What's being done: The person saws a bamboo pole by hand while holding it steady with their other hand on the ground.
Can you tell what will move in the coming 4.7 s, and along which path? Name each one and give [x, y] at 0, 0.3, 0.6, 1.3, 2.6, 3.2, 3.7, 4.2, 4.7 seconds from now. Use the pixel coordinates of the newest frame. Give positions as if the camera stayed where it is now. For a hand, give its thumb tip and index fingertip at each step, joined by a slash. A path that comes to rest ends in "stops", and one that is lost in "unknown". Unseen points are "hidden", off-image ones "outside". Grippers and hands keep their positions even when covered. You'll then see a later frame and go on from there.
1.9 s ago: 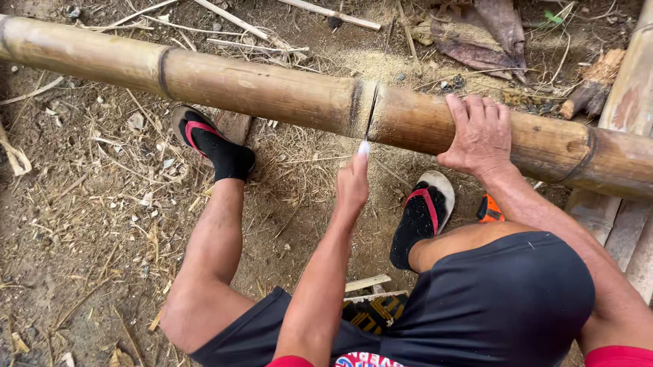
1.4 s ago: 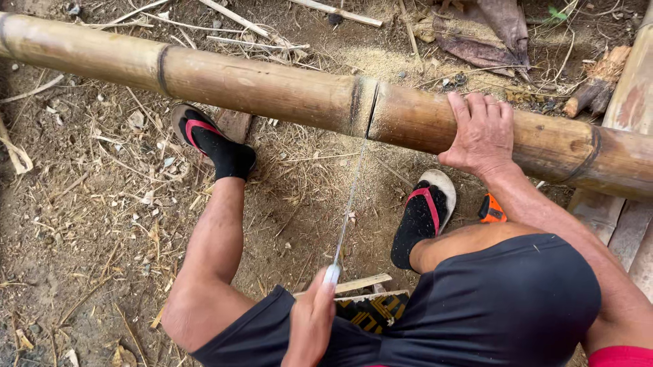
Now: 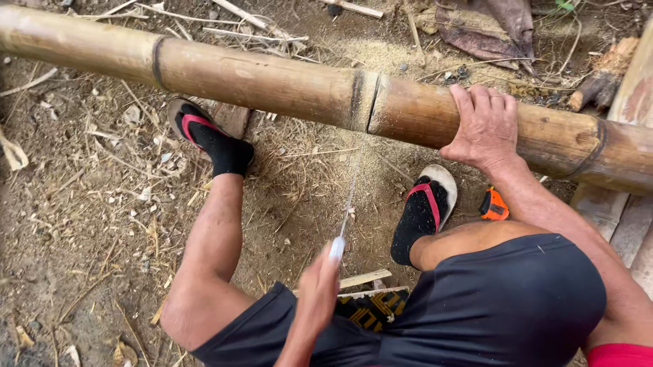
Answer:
hand saw with white and black handle: [348, 204] [370, 118] [338, 242] [338, 240] [338, 225] [354, 172] [370, 99] [350, 182] [338, 218]
left hand: [330, 255]/[340, 252] [352, 168]/[363, 176] [323, 285]/[331, 275] [322, 287]/[330, 273] [318, 280]/[328, 270] [332, 227]/[343, 230] [352, 149]/[363, 158] [335, 231]/[341, 223] [318, 272]/[328, 264]

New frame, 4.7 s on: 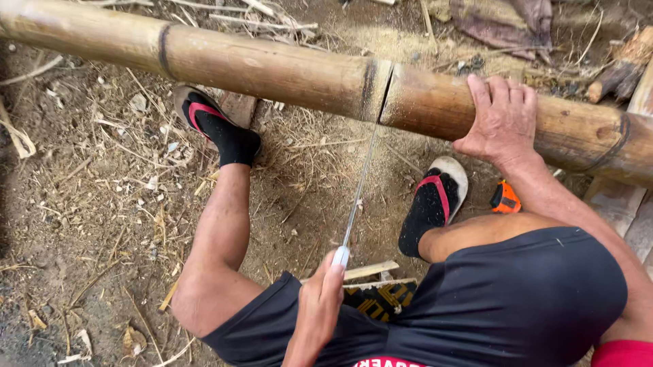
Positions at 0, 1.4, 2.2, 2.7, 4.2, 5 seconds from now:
hand saw with white and black handle: [353, 212] [387, 91] [392, 80] [356, 205] [381, 98] [382, 97]
left hand: [333, 266]/[342, 258] [386, 160]/[361, 139] [371, 139]/[372, 156] [335, 257]/[338, 243] [363, 149]/[371, 170] [362, 152]/[370, 163]

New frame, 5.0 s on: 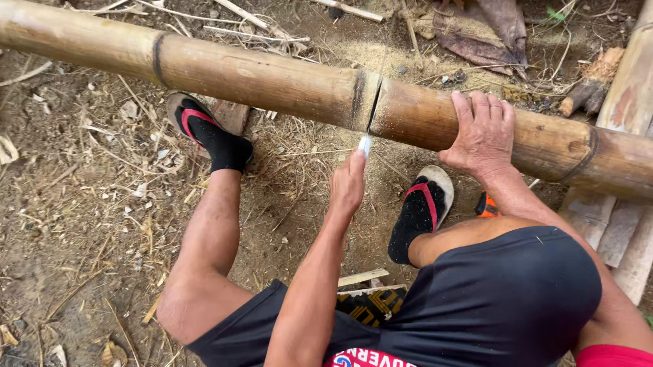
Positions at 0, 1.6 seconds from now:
hand saw with white and black handle: [374, 103] [343, 215]
left hand: [355, 157]/[364, 167] [321, 272]/[328, 258]

